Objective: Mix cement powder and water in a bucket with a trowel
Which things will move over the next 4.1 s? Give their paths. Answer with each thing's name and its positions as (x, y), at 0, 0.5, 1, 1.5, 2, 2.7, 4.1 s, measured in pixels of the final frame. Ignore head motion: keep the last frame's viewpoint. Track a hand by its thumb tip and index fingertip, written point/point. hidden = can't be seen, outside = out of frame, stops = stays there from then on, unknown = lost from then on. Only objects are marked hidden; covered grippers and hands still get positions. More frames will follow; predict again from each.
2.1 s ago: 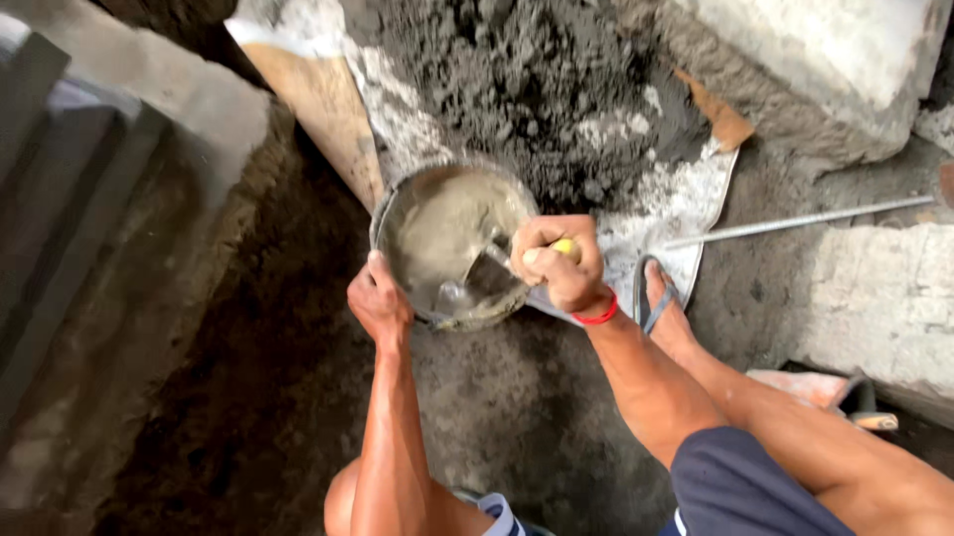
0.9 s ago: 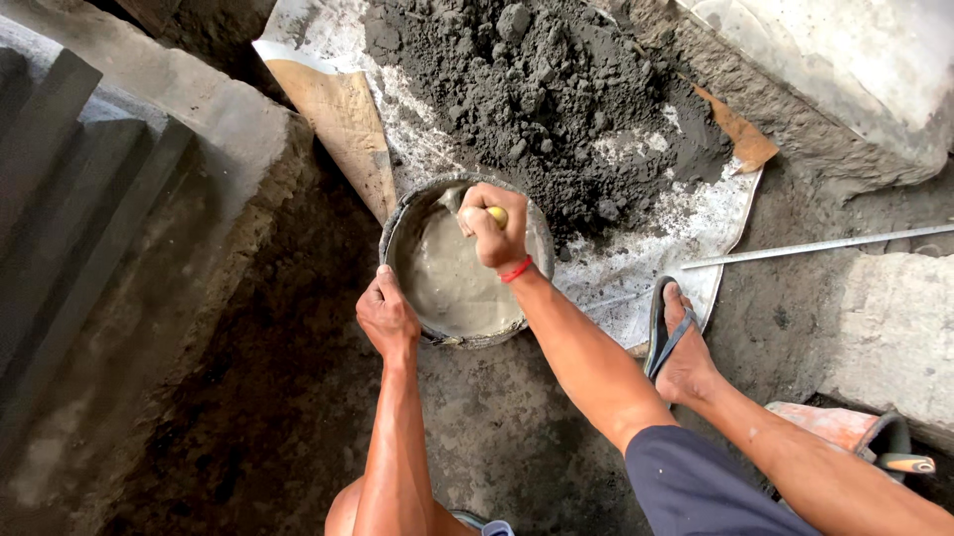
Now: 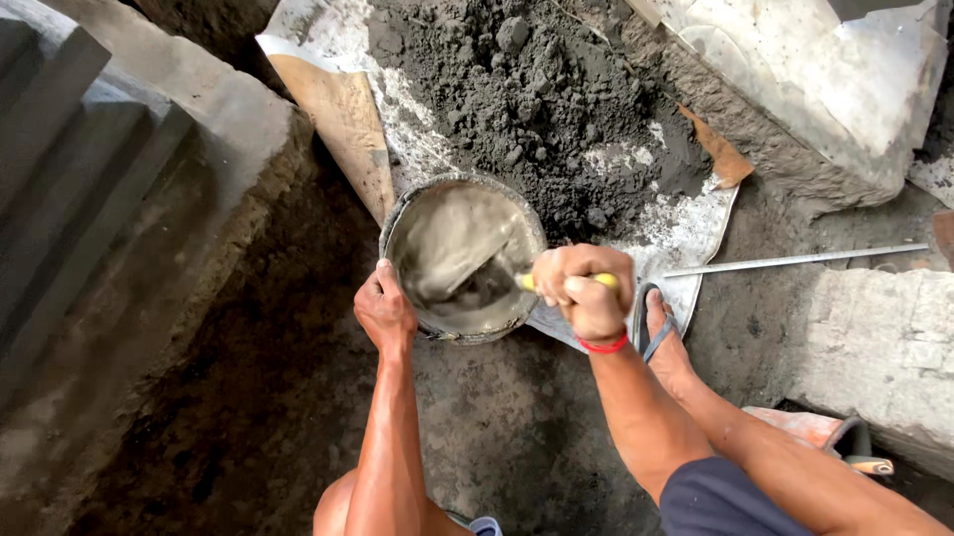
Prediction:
yellow-handled metal trowel: (519, 278) (469, 207) (502, 289) (448, 213) (483, 283) (444, 216) (464, 249)
right hand: (561, 284)/(569, 303) (471, 212)/(477, 227) (530, 270)/(535, 289) (455, 214)/(458, 232) (479, 279)/(488, 296) (439, 225)/(441, 235) (463, 249)/(469, 267)

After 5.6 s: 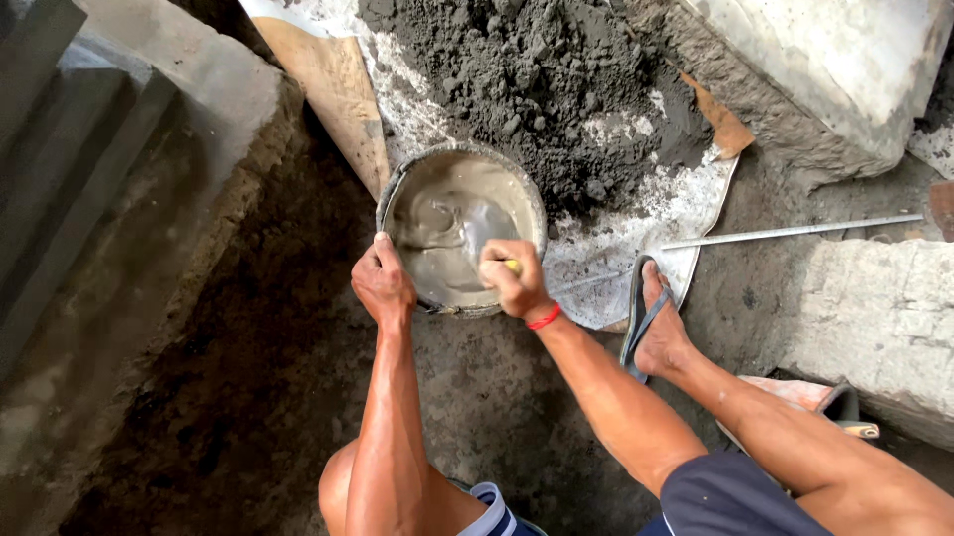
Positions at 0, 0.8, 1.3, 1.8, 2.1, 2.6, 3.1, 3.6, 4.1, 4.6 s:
yellow-handled metal trowel: (487, 266) (475, 191) (500, 267) (505, 257) (524, 260) (491, 235) (465, 190) (492, 262) (504, 212) (459, 236)
right hand: (482, 264)/(491, 281) (479, 192)/(482, 213) (537, 241)/(541, 260) (532, 249)/(538, 268) (553, 248)/(564, 272) (493, 221)/(501, 243) (468, 190)/(475, 212) (495, 250)/(500, 268) (560, 238)/(566, 248) (461, 234)/(468, 252)

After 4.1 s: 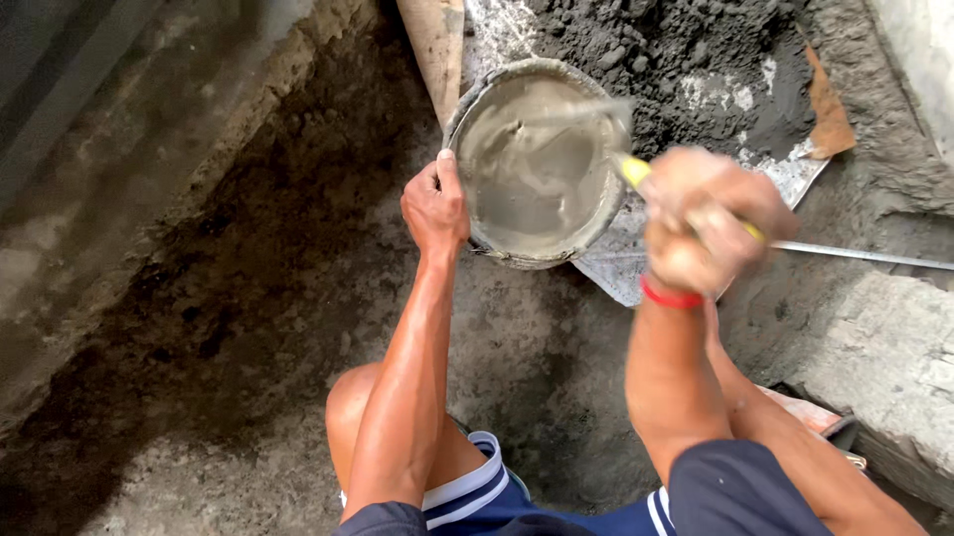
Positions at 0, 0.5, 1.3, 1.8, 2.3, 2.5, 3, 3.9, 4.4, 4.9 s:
yellow-handled metal trowel: (629, 164) (542, 177) (584, 126) (570, 218) (603, 138) (562, 124) (578, 236) (563, 224) (579, 117) (561, 226)
right hand: (693, 212)/(691, 224) (546, 176)/(547, 198) (610, 155)/(601, 176) (585, 201)/(579, 227) (639, 181)/(630, 200) (568, 125)/(565, 150) (637, 236)/(624, 254) (581, 219)/(578, 242) (610, 126)/(597, 149) (571, 216)/(569, 239)

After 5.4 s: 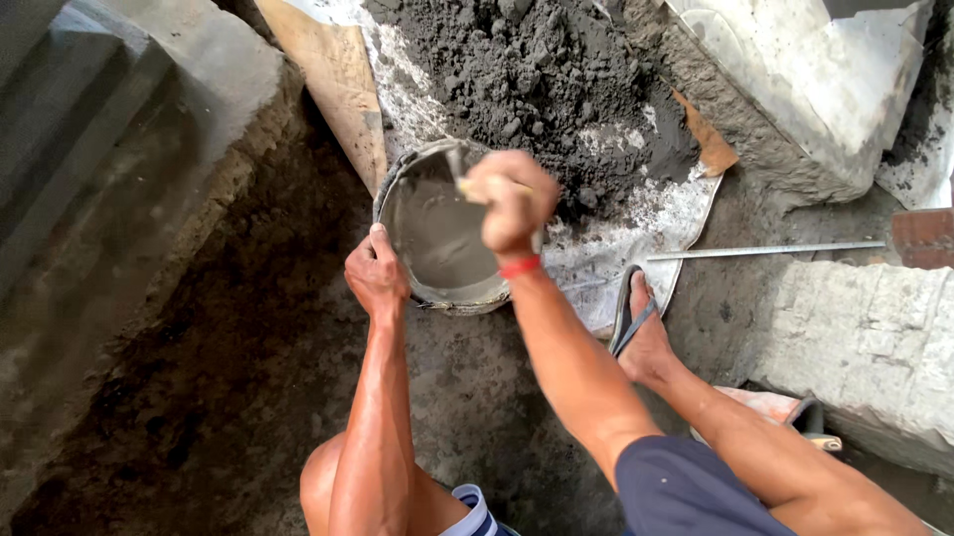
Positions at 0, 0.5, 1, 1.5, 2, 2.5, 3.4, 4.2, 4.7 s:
yellow-handled metal trowel: (464, 182) (506, 276) (466, 186) (497, 283) (425, 202) (503, 285) (501, 266) (485, 211) (561, 280)
right hand: (489, 187)/(483, 204) (503, 273)/(505, 287) (484, 187)/(481, 204) (515, 269)/(516, 286) (446, 203)/(437, 220) (516, 288)/(515, 303) (499, 264)/(501, 282) (482, 225)/(480, 245) (579, 287)/(578, 309)

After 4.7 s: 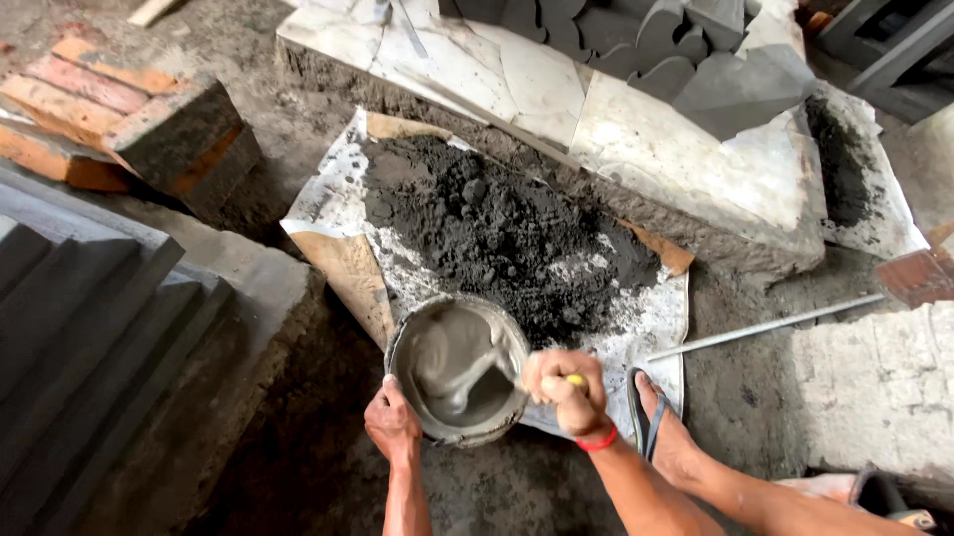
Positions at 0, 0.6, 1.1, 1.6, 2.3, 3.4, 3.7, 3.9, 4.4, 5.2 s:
yellow-handled metal trowel: (523, 378) (490, 350) (488, 332) (491, 367) (439, 329) (501, 368) (477, 368) (467, 345) (461, 321) (460, 318)
right hand: (538, 380)/(544, 400) (491, 355)/(493, 374) (505, 347)/(513, 365) (493, 357)/(500, 376) (437, 326)/(443, 341) (510, 355)/(522, 375) (478, 358)/(487, 376) (465, 341)/(479, 359) (461, 329)/(470, 344) (486, 325)/(484, 342)

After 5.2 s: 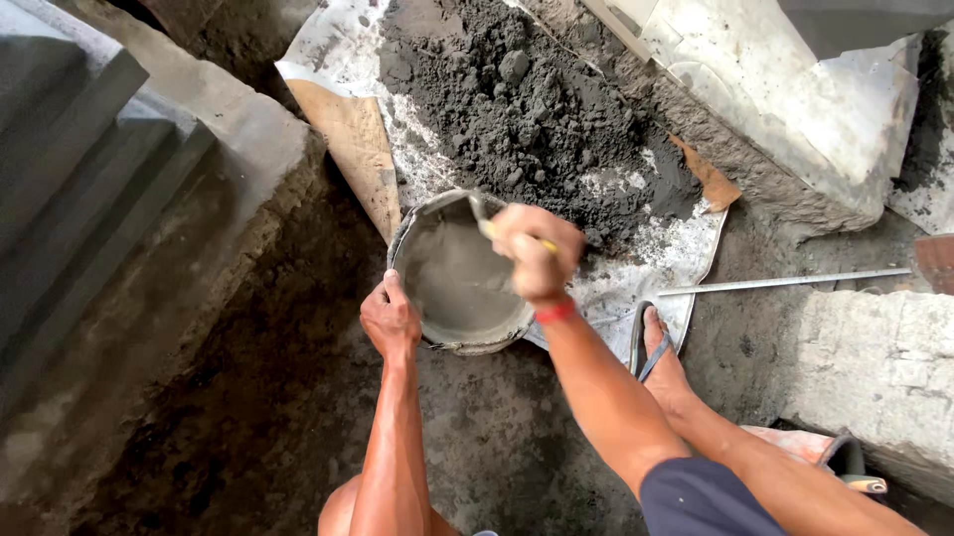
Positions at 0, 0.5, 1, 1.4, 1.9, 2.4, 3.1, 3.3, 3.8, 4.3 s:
yellow-handled metal trowel: (487, 225) (494, 294) (514, 248) (462, 271) (544, 277) (449, 278) (468, 219) (438, 260) (551, 298) (440, 270)
right hand: (518, 239)/(510, 258) (490, 292)/(498, 311) (553, 260)/(550, 278) (462, 274)/(468, 292) (598, 292)/(593, 312) (450, 291)/(457, 306) (491, 218)/(480, 243) (436, 275)/(442, 290) (593, 311)/(588, 326) (435, 283)/(446, 298)

